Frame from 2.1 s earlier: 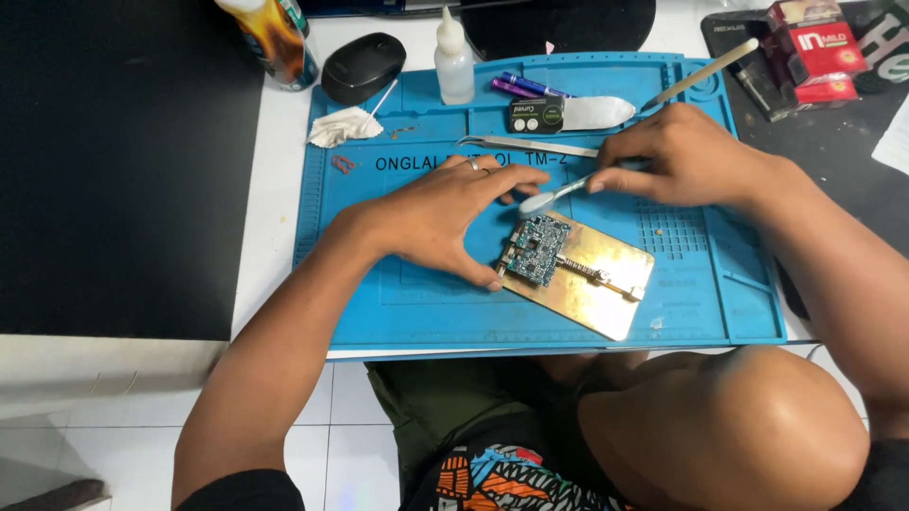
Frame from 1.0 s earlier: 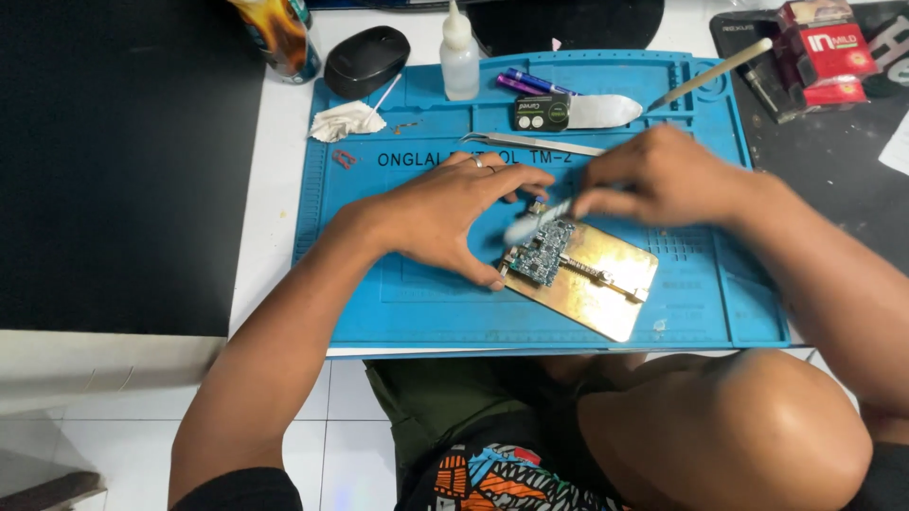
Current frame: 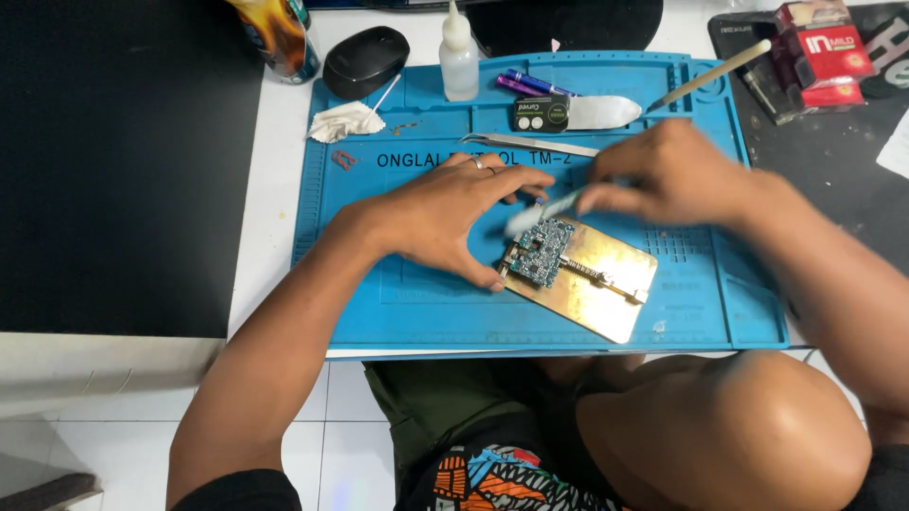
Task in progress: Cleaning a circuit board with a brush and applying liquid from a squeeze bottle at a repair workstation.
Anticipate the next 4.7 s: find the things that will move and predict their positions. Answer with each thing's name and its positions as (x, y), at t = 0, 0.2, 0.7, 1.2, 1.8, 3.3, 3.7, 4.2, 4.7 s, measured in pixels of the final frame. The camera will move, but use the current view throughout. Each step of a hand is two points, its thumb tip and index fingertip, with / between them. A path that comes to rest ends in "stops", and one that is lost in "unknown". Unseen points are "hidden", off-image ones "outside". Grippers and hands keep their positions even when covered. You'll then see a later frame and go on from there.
light blue-green toothbrush: (567, 202) (558, 214) (581, 190) (581, 202) (578, 216) (570, 233) (578, 219) (565, 239) (572, 224)
left hand: (500, 295)/(553, 185) (499, 294)/(555, 188) (500, 293)/(552, 187) (501, 291)/(548, 212) (499, 293)/(553, 196) stops
right hand: (584, 215)/(590, 200) (571, 227)/(584, 212) (601, 204)/(603, 189) (603, 215)/(599, 203) (601, 228)/(595, 213) (588, 244)/(589, 231) (597, 229)/(607, 214) (584, 251)/(584, 234) (591, 234)/(594, 219)

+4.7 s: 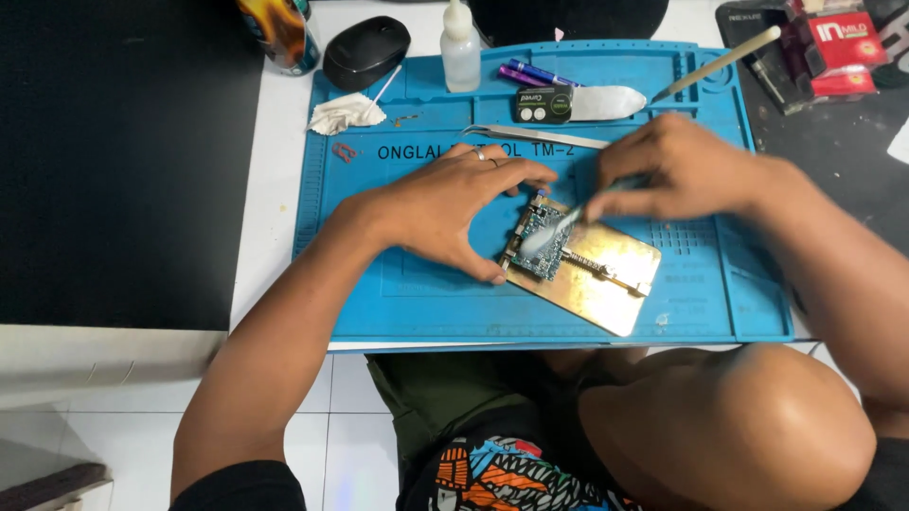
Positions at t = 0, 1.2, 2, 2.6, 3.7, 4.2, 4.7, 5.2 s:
light blue-green toothbrush: (574, 216) (567, 227) (570, 224) (586, 195) (570, 232) (578, 219) (596, 189) (605, 179)
left hand: (501, 286)/(556, 185) (504, 287)/(555, 182) (503, 286)/(555, 185) (502, 286)/(555, 188) (503, 288)/(554, 186) (502, 284)/(553, 207) (502, 287)/(554, 193) (503, 285)/(554, 190)
right hand: (594, 226)/(597, 210) (586, 238)/(586, 224) (591, 234)/(590, 218) (607, 210)/(609, 191) (590, 245)/(592, 225) (601, 231)/(594, 217) (621, 202)/(621, 188) (629, 189)/(631, 173)

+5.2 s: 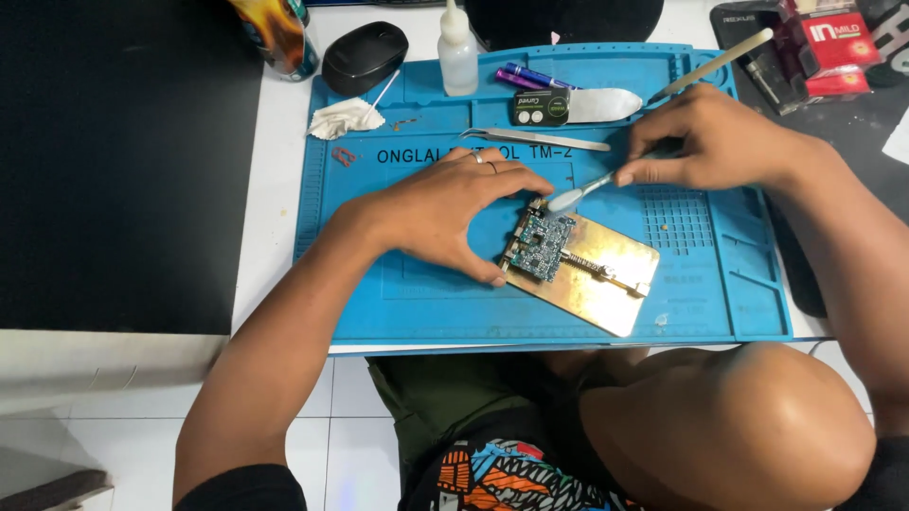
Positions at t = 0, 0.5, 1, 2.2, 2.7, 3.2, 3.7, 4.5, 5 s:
light blue-green toothbrush: (602, 180) (595, 188) (580, 216) (602, 176) (596, 185) (591, 192) (581, 209) (598, 182) (582, 210)
right hand: (627, 190)/(628, 174) (617, 200)/(625, 188) (598, 228)/(605, 216) (623, 183)/(635, 171) (612, 194)/(627, 184) (612, 201)/(616, 190) (599, 219)/(610, 208) (621, 191)/(627, 181) (604, 222)/(607, 207)

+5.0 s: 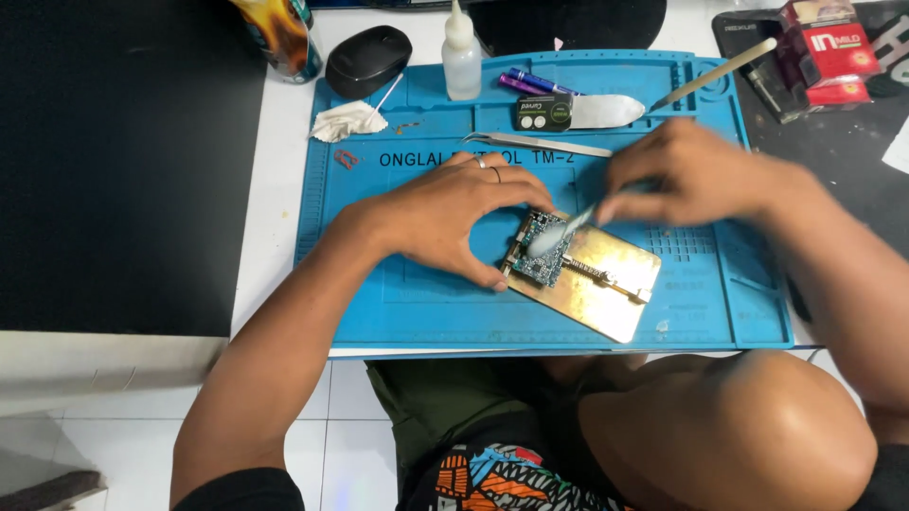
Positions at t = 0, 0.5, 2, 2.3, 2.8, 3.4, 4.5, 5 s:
light blue-green toothbrush: (584, 216) (574, 241) (609, 194) (600, 213) (611, 189) (594, 213) (596, 206) (603, 194)
right hand: (605, 228)/(608, 213) (593, 250)/(593, 239) (632, 206)/(631, 193) (625, 224)/(621, 209) (634, 198)/(635, 185) (617, 226)/(620, 213) (621, 218)/(617, 203) (628, 207)/(630, 192)

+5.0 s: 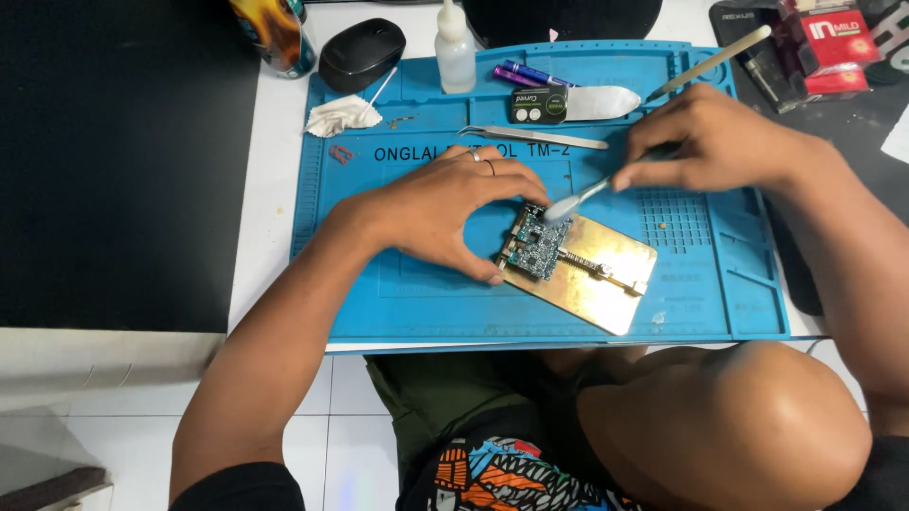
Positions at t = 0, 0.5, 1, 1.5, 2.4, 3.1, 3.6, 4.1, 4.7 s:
light blue-green toothbrush: (599, 186) (602, 183) (591, 199) (576, 219) (571, 223) (594, 180) (586, 188) (567, 220) (571, 212)
left hand: (501, 284)/(548, 208) (501, 283)/(547, 208) (501, 284)/(549, 206) (500, 283)/(550, 208) (500, 283)/(549, 209) (498, 288)/(552, 174) stops
right hand: (624, 198)/(627, 183) (627, 193)/(632, 177) (615, 212)/(613, 194) (599, 230)/(598, 216) (595, 235)/(596, 221) (616, 190)/(623, 175) (609, 203)/(611, 186) (587, 235)/(595, 217) (592, 224)/(597, 208)

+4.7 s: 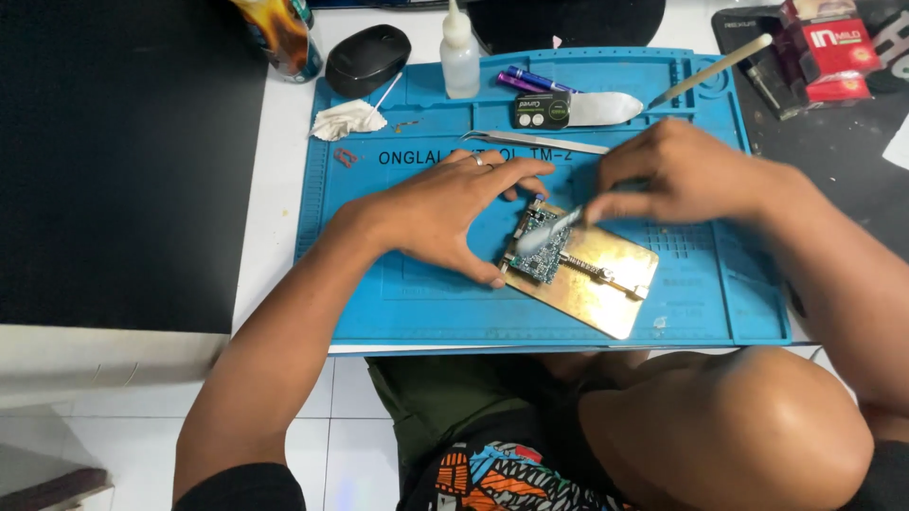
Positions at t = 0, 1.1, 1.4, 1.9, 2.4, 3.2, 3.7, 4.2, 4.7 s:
light blue-green toothbrush: (572, 217) (572, 223) (591, 183) (590, 190) (579, 212) (593, 189) (588, 193) (576, 205) (571, 215)
right hand: (594, 229)/(599, 213) (593, 236)/(602, 222) (616, 195)/(627, 179) (614, 203)/(621, 187) (600, 225)/(605, 209) (616, 201)/(620, 183) (610, 206)/(616, 190) (595, 220)/(608, 202) (591, 230)/(599, 213)

